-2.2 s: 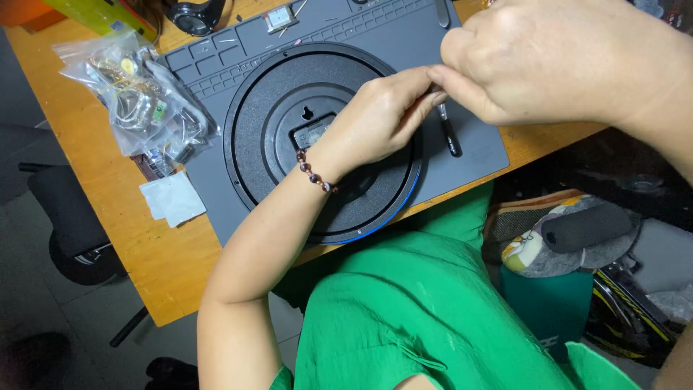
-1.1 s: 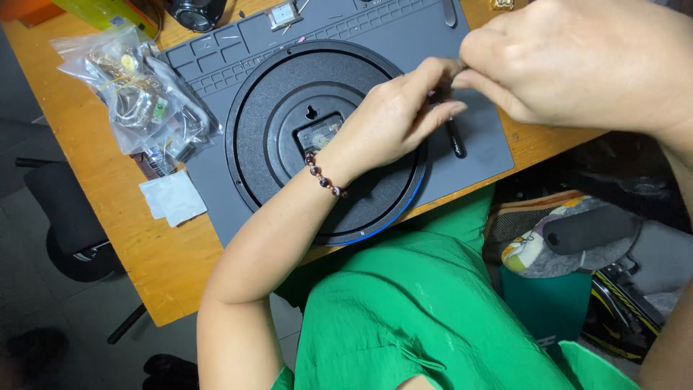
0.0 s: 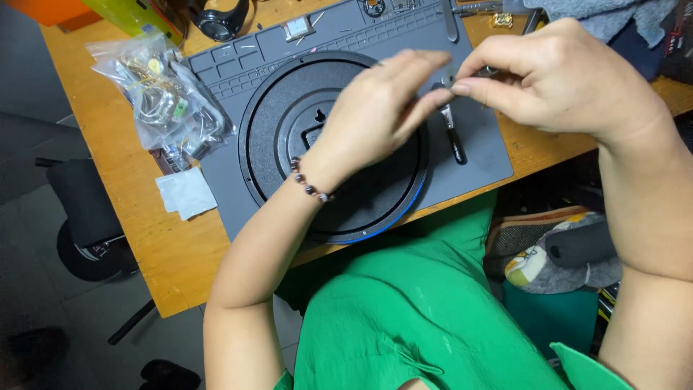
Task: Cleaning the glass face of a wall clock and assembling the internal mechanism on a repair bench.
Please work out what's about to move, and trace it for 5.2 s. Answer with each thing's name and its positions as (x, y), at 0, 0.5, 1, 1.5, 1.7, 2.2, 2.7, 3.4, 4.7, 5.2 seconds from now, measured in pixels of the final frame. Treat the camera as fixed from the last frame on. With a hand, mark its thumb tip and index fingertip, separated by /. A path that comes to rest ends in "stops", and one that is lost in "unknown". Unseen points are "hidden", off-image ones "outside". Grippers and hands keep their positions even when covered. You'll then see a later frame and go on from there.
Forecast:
round blue-rimmed wall clock: (334, 145) (334, 145) (332, 147) (333, 144) (333, 142) (386, 147) (404, 228) (387, 216) (387, 215) (384, 197)
slim gray screwdriver: (482, 74) (511, 62) (467, 96) (439, 86) stops
left hand: (448, 97)/(447, 58) (258, 86)/(256, 79) (287, 84)/(267, 74) (287, 90)/(264, 64) (287, 88)/(263, 67) (293, 164)/(293, 147) (299, 226)/(324, 201) (300, 223)/(314, 204) (300, 220)/(313, 208) (285, 192)/(289, 190)
right hand: (462, 86)/(468, 81) (559, 65)/(553, 59) (497, 123)/(494, 110) (450, 147)/(453, 133) (411, 223)/(426, 169) (470, 136)/(515, 51) (438, 167)/(393, 123) (436, 150)/(399, 126) (442, 148)/(413, 124) (435, 112)/(417, 92)

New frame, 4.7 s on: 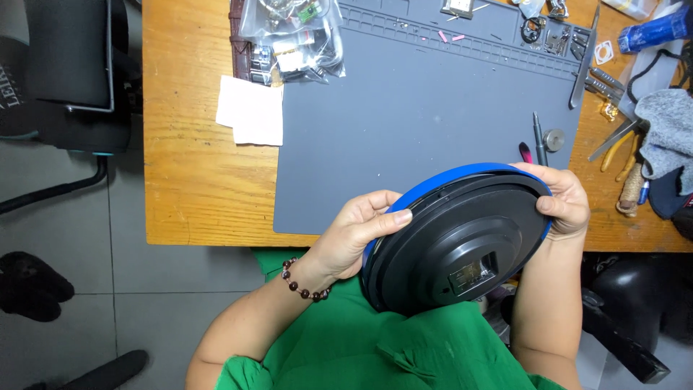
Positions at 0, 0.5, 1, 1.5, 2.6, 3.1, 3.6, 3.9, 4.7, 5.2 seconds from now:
round blue-rimmed wall clock: (457, 241) (462, 221) (499, 162) (479, 162) (484, 73) (475, 75) (480, 79) (476, 80) (475, 86) (459, 98)
left hand: (407, 217)/(418, 208) (404, 179)/(407, 179) (414, 254)/(417, 202) (404, 262)/(409, 219) (458, 192)/(442, 186) (457, 189)/(441, 162) (425, 172)/(433, 163) (384, 160)/(423, 165) (410, 163)/(411, 175) (384, 155)/(377, 142)
right hand: (543, 206)/(515, 165) (544, 167)/(525, 136) (598, 107)/(574, 90) (554, 101)/(538, 94) (586, 51)/(570, 40) (575, 54)/(552, 48) (589, 55)/(576, 40) (585, 58)/(577, 44) (590, 53)/(572, 34) (551, 64)/(541, 42)

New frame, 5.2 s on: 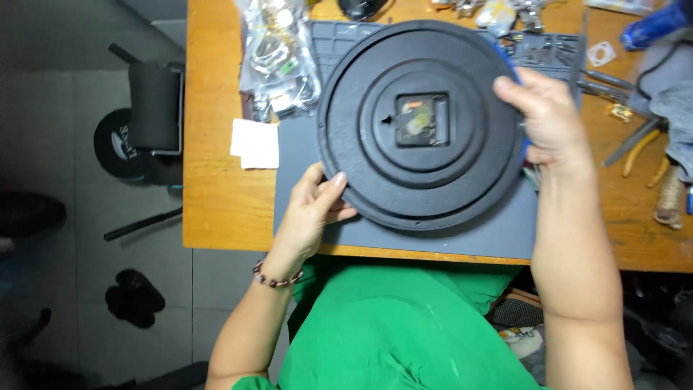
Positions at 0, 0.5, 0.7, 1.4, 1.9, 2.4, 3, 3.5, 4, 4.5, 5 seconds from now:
round blue-rimmed wall clock: (422, 125) (401, 129) (400, 129) (418, 148) (415, 150) (417, 149) (428, 149) stops
left hand: (344, 178)/(346, 168) (334, 184)/(308, 194) (335, 184)/(314, 194) (359, 218)/(338, 223) (358, 212)/(348, 227) (357, 211)/(349, 230) (376, 181)/(356, 195) (460, 158)/(471, 142) (462, 155)/(472, 141) (461, 184)/(469, 148) (457, 182)/(469, 147)
right hand: (496, 87)/(490, 68) (505, 94)/(503, 71) (605, 100)/(605, 86) (536, 133)/(537, 133) (536, 133)/(533, 132) (531, 135)/(539, 142) (477, 236)/(479, 237) (458, 237)/(459, 236) (476, 250)/(472, 239) (540, 208)/(558, 200) (567, 193)/(580, 191)

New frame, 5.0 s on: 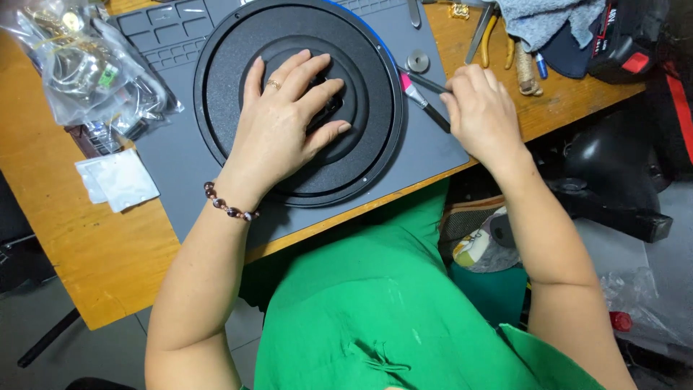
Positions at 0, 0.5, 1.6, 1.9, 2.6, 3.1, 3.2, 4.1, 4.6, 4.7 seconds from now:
slim gray screwdriver: (430, 85) (413, 178) (393, 184) (390, 185) (389, 188) (402, 179) (409, 184) (412, 184) (398, 180) (397, 179)
left hand: (344, 126)/(339, 87) (349, 127)/(344, 92) (351, 127)/(348, 92) (351, 127)/(348, 92) (339, 133)/(352, 119) (391, 188)/(398, 174) (392, 190)/(400, 178) (427, 203)/(420, 181) (412, 185)/(400, 175) (403, 185)/(394, 183)
right hand: (445, 97)/(454, 91) (465, 184)/(448, 174) (439, 187)/(416, 181) (434, 188)/(413, 184) (395, 203)/(446, 204) (463, 184)/(419, 168) (443, 191)/(416, 162) (430, 193)/(442, 181) (400, 178)/(443, 173) (393, 177)/(444, 170)

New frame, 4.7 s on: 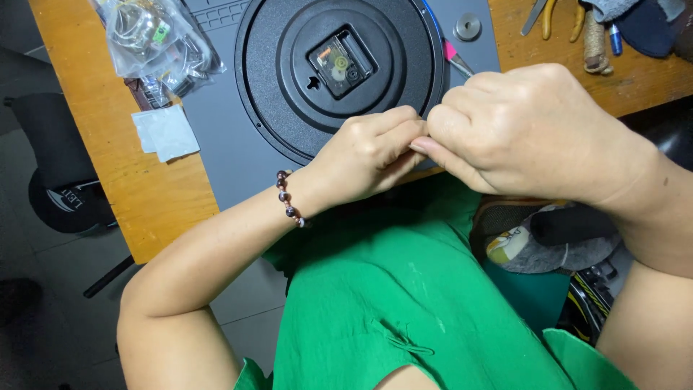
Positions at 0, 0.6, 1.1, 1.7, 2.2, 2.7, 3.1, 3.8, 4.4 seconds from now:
round blue-rimmed wall clock: (341, 65) (341, 65) (341, 65) (341, 65) (341, 65) (341, 65) (340, 75) outside outside
slim gray screwdriver: (420, 142) (421, 136) (421, 131) (512, 48) outside (521, 38) (528, 47) stops
gray cleaning cloth: (623, 9) (623, 9) (623, 9) (623, 9) (623, 9) (623, 9) (623, 9) (623, 9) outside
left hand: (426, 149)/(418, 148) (426, 151)/(417, 150) (422, 149)/(426, 129) (417, 156)/(406, 157) (219, 90)/(202, 55) (207, 106)/(213, 93) (261, 100)/(238, 107) outside (184, 2)/outside
right hand: (417, 141)/(473, 137) (418, 147)/(465, 138) (403, 157)/(462, 120) (413, 148)/(454, 141) (604, 10)/(602, 15) (519, 71)/(533, 74) (404, 61)/(432, 12) outside outside

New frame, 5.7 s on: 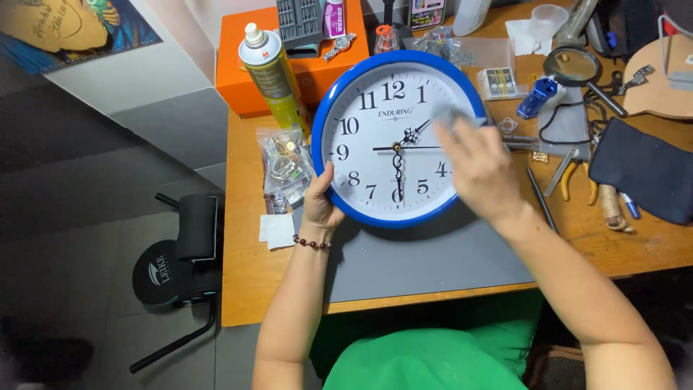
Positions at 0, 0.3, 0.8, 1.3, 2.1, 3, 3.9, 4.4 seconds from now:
gray cleaning cloth: (449, 119) (368, 110) (453, 169) (361, 164) (425, 87) (424, 159) (429, 167) (389, 215)
left hand: (333, 159)/(338, 139) (339, 160)/(346, 144) (325, 148)/(337, 136) (319, 158)/(334, 140) (337, 168)/(329, 132) (329, 159)/(322, 131) (330, 159)/(325, 130) (323, 149)/(321, 129)
right hand: (466, 150)/(435, 128) (371, 128)/(359, 116) (446, 183)/(443, 182) (350, 179)/(336, 171) (418, 98)/(411, 86) (434, 175)/(420, 164) (388, 213)/(413, 162) (427, 246)/(408, 231)

